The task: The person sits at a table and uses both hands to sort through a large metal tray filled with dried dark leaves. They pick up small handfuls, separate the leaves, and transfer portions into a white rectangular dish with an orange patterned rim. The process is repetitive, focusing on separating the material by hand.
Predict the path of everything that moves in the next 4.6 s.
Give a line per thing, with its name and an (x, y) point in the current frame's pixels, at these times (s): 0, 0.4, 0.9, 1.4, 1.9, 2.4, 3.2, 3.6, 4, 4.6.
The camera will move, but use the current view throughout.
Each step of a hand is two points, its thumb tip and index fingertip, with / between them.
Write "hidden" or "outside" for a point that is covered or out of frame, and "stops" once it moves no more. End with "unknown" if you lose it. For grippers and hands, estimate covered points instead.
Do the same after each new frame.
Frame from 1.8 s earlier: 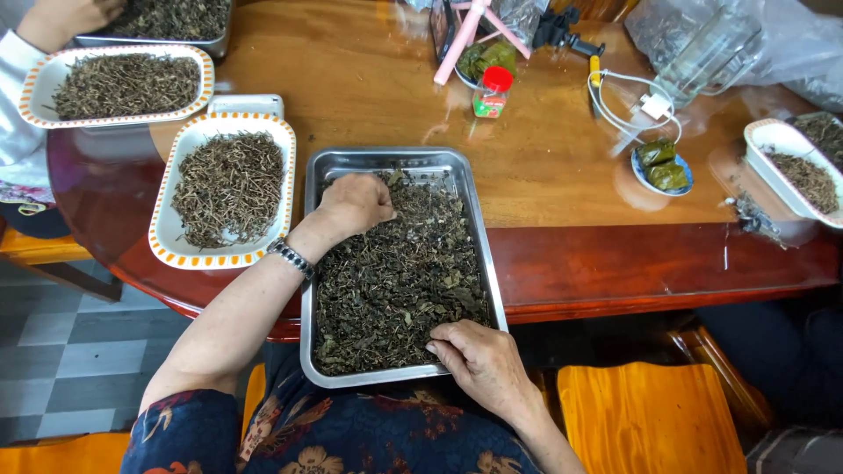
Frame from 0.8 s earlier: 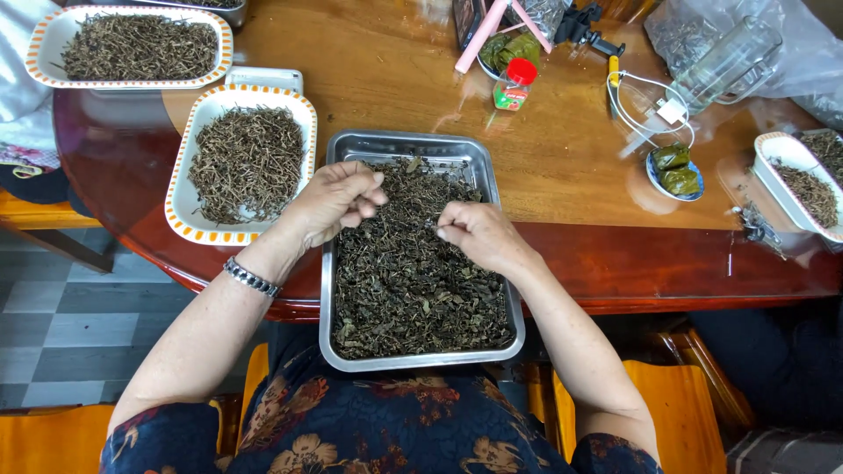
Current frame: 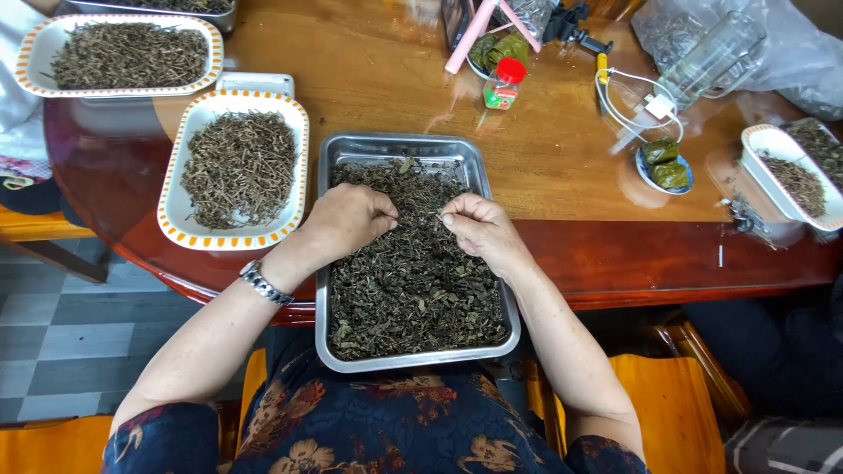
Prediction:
left hand: (394, 222)/(398, 217) (397, 215)/(400, 218) (400, 219)/(402, 220) (361, 213)/(364, 211) (353, 226)/(359, 214) (359, 234)/(359, 228) (356, 230)/(362, 220) (356, 230)/(363, 223) (356, 233)/(362, 225) (360, 224)/(367, 218)
right hand: (446, 217)/(445, 216) (490, 220)/(487, 214) (473, 223)/(468, 216) (403, 213)/(400, 208) (424, 193)/(420, 201) (459, 193)/(462, 189) (468, 222)/(456, 220) (463, 211)/(461, 206) (447, 197)/(441, 195) (452, 194)/(453, 206)

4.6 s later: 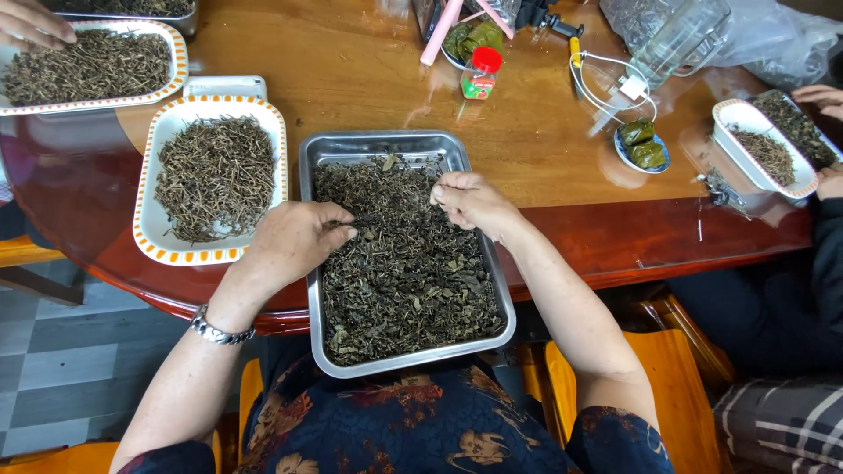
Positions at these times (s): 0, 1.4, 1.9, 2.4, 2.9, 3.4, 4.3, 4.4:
left hand: (346, 227)/(352, 220) (241, 184)/(204, 141) (353, 183)/(342, 211) (394, 195)/(394, 198) (380, 203)/(388, 204) (411, 247)/(408, 241) (402, 234)/(404, 228) (401, 235)/(404, 232)
right hand: (436, 190)/(438, 201) (276, 195)/(276, 152) (426, 365)/(422, 318) (443, 371)/(438, 312) (434, 244)/(435, 238) (473, 196)/(470, 208) (421, 224)/(422, 228) (426, 221)/(424, 224)

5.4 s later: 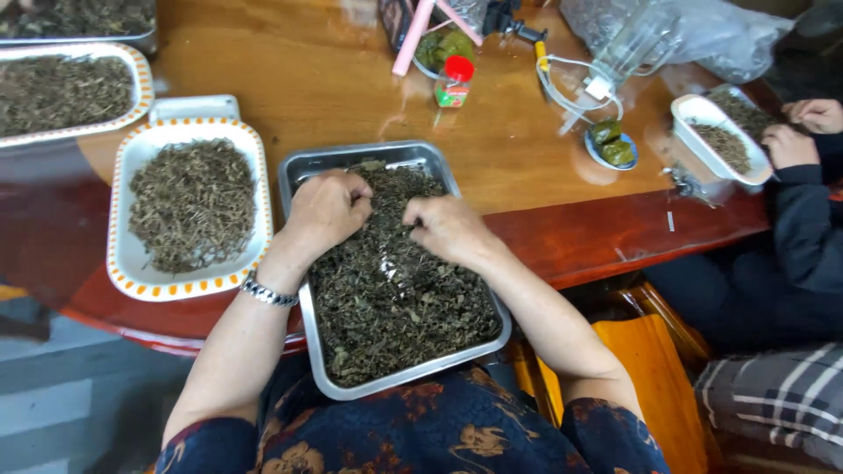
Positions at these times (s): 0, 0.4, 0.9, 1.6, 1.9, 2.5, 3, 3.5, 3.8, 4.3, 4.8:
dried tea leaf sprig: hidden hidden (390, 249) (401, 211) (390, 188) hidden hidden hidden hidden hidden hidden
small bunch of dried tea stems: hidden hidden hidden hidden hidden (327, 179) (325, 175) (354, 178) (381, 181) (349, 184) (345, 187)
left hand: (366, 200)/(369, 194) (361, 198)/(362, 196) (358, 197)/(361, 191) (397, 213)/(404, 200) (391, 184)/(389, 182) (334, 151)/(334, 139) (324, 143)/(329, 136) (360, 159)/(364, 155) (396, 190)/(389, 170) (359, 156)/(364, 159) (358, 167)/(361, 155)
right hand: (410, 238)/(405, 225) (407, 240)/(401, 241) (393, 255)/(382, 250) (412, 211)/(409, 217) (389, 192)/(392, 199) (390, 202)/(388, 194) (354, 187)/(358, 184) (397, 174)/(400, 190) (389, 167)/(391, 184) (419, 192)/(417, 190) (393, 206)/(388, 197)

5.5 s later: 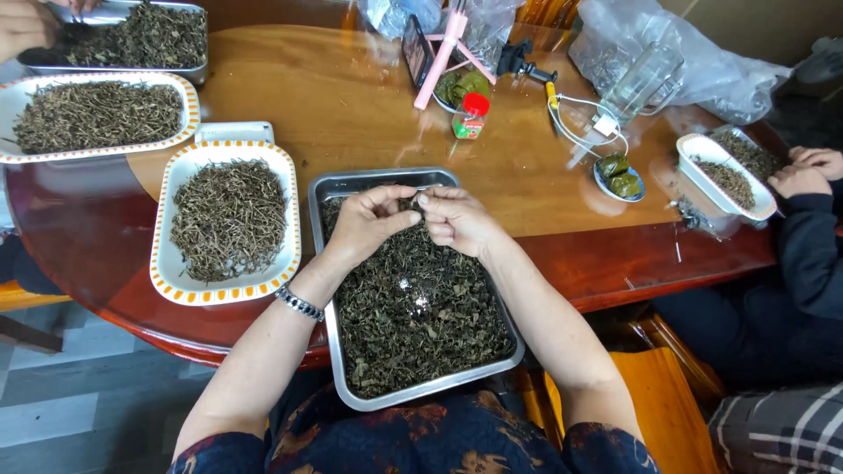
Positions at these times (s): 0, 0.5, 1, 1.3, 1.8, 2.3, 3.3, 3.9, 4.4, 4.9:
small bunch of dried tea stems: (412, 201) (411, 201) (392, 210) (363, 207) (367, 206) (370, 211) (381, 202) (380, 202) (413, 201) (412, 203)
left hand: (418, 218)/(413, 195) (415, 211)/(414, 201) (403, 207)/(404, 204) (376, 185)/(377, 183) (379, 186)/(377, 177) (382, 189)/(383, 180) (384, 187)/(384, 179) (385, 186)/(385, 179) (419, 207)/(417, 192) (409, 216)/(404, 196)
right hand: (419, 198)/(419, 201) (415, 198)/(422, 209) (413, 223)/(410, 218) (392, 214)/(392, 205) (426, 206)/(425, 210) (420, 240)/(422, 242) (427, 218)/(430, 213) (408, 212)/(401, 206) (417, 206)/(416, 203) (427, 209)/(426, 206)

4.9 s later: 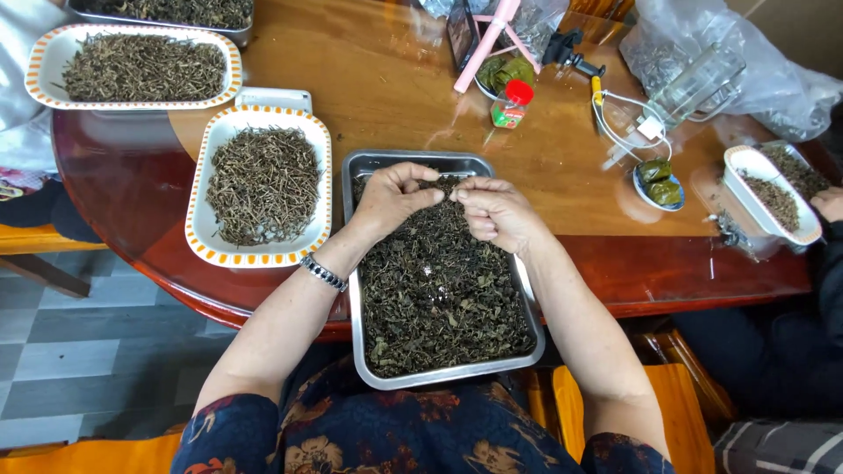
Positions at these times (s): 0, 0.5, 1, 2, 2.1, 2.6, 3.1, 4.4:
small bunch of dried tea stems: (445, 187) (429, 187) (414, 187) (444, 185) (440, 181) (447, 184) (453, 187) (399, 183)
left hand: (440, 199)/(437, 179) (427, 168)/(427, 173) (425, 174)/(425, 165) (443, 186)/(442, 181) (436, 180)/(436, 181) (417, 168)/(423, 190) (443, 200)/(446, 186) (411, 160)/(411, 153)
right hand: (459, 194)/(459, 192) (444, 207)/(446, 206) (467, 221)/(463, 217) (444, 189)/(445, 193) (453, 186)/(451, 184) (469, 207)/(460, 204) (461, 184)/(456, 200) (442, 218)/(438, 215)

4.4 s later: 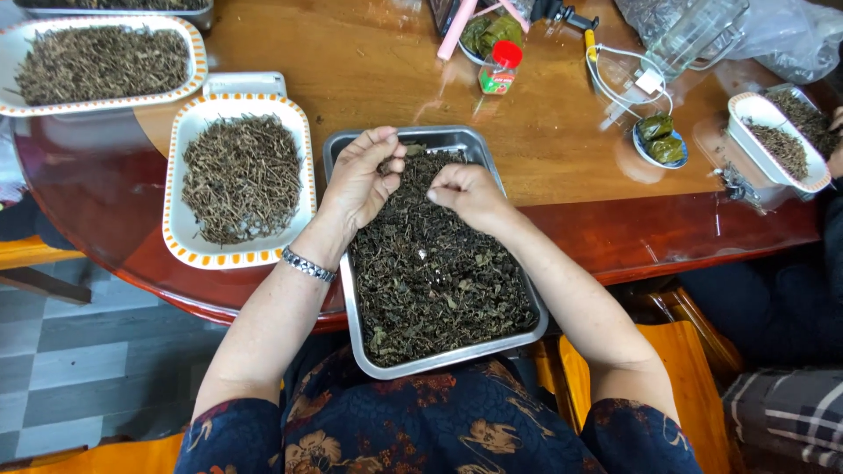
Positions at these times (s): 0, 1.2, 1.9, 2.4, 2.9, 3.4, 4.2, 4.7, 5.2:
left hand: (395, 139)/(395, 132) (412, 164)/(416, 162) (420, 175)/(423, 168) (422, 168)/(425, 160) (424, 155)/(425, 160) (442, 163)/(439, 157) (436, 171)/(442, 169) (446, 172)/(449, 168) (442, 173)/(440, 169)
right hand: (433, 199)/(429, 197) (498, 190)/(503, 187) (465, 199)/(457, 196) (463, 204)/(456, 205) (455, 163)/(452, 169) (465, 149)/(459, 160) (470, 153)/(462, 151) (446, 176)/(447, 176) (448, 176)/(450, 174)

